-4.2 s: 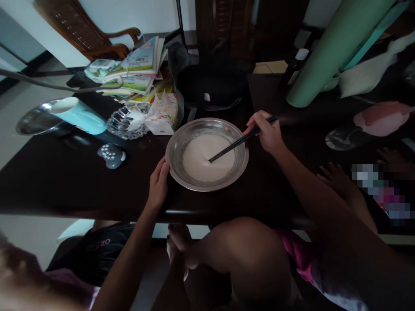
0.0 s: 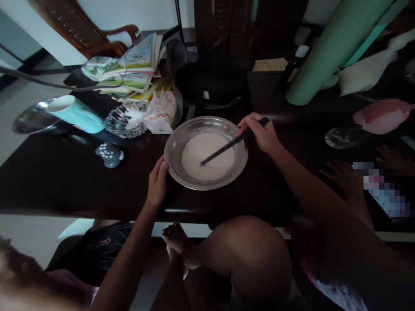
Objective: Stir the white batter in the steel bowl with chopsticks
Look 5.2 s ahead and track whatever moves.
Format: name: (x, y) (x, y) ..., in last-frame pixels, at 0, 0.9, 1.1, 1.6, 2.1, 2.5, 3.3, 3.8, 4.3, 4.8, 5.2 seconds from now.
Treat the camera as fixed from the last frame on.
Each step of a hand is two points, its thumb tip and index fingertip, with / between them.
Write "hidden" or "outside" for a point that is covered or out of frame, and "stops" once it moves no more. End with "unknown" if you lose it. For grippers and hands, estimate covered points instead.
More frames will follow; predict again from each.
pair of black chopsticks: (235, 142) (239, 141) (243, 132) (238, 142) (240, 132) (247, 134) (241, 141) (242, 133) (241, 142) (240, 134) (246, 132)
right hand: (250, 114)/(243, 124) (250, 113)/(244, 126) (255, 110)/(247, 122) (251, 112)/(244, 125) (253, 111)/(246, 123) (256, 107)/(249, 122) (254, 110)/(246, 123) (254, 110)/(247, 122) (252, 112)/(246, 125) (253, 111)/(247, 123) (258, 106)/(251, 121)

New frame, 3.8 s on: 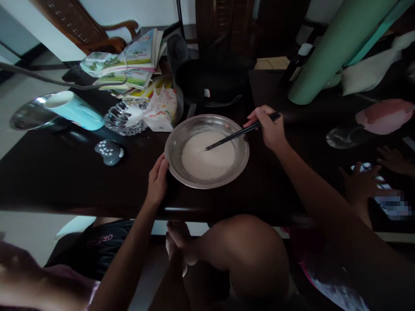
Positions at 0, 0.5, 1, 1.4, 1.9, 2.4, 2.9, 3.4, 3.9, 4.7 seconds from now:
pair of black chopsticks: (243, 132) (242, 141) (241, 133) (247, 131) (240, 142) (245, 131) (248, 139) (242, 132) (249, 137) (235, 142)

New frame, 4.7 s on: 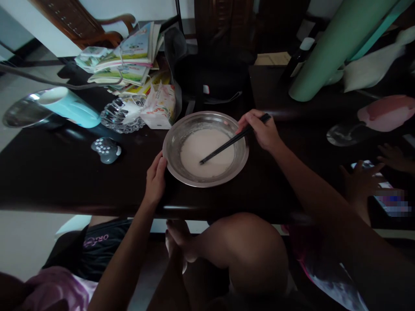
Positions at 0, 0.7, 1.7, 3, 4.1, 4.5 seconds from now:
pair of black chopsticks: (235, 139) (237, 138) (245, 136) (251, 131) (245, 138) (237, 139)
right hand: (251, 109)/(244, 122) (253, 107)/(245, 119) (259, 103)/(250, 118) (261, 99)/(254, 117) (255, 103)/(249, 120) (252, 106)/(245, 122)

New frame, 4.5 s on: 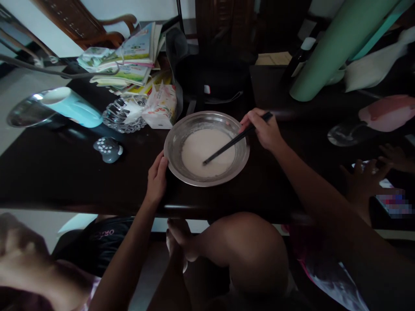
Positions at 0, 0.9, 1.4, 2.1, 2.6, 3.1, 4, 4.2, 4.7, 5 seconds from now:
pair of black chopsticks: (237, 139) (246, 133) (230, 138) (233, 133) (247, 135) (235, 134) (241, 137) (247, 131) (234, 137) (235, 138)
right hand: (252, 106)/(245, 121) (256, 105)/(249, 120) (246, 114)/(239, 126) (248, 111)/(241, 123) (255, 105)/(248, 120) (250, 110)/(243, 122) (254, 107)/(247, 121) (258, 103)/(250, 119) (251, 110)/(243, 122) (252, 108)/(245, 122)

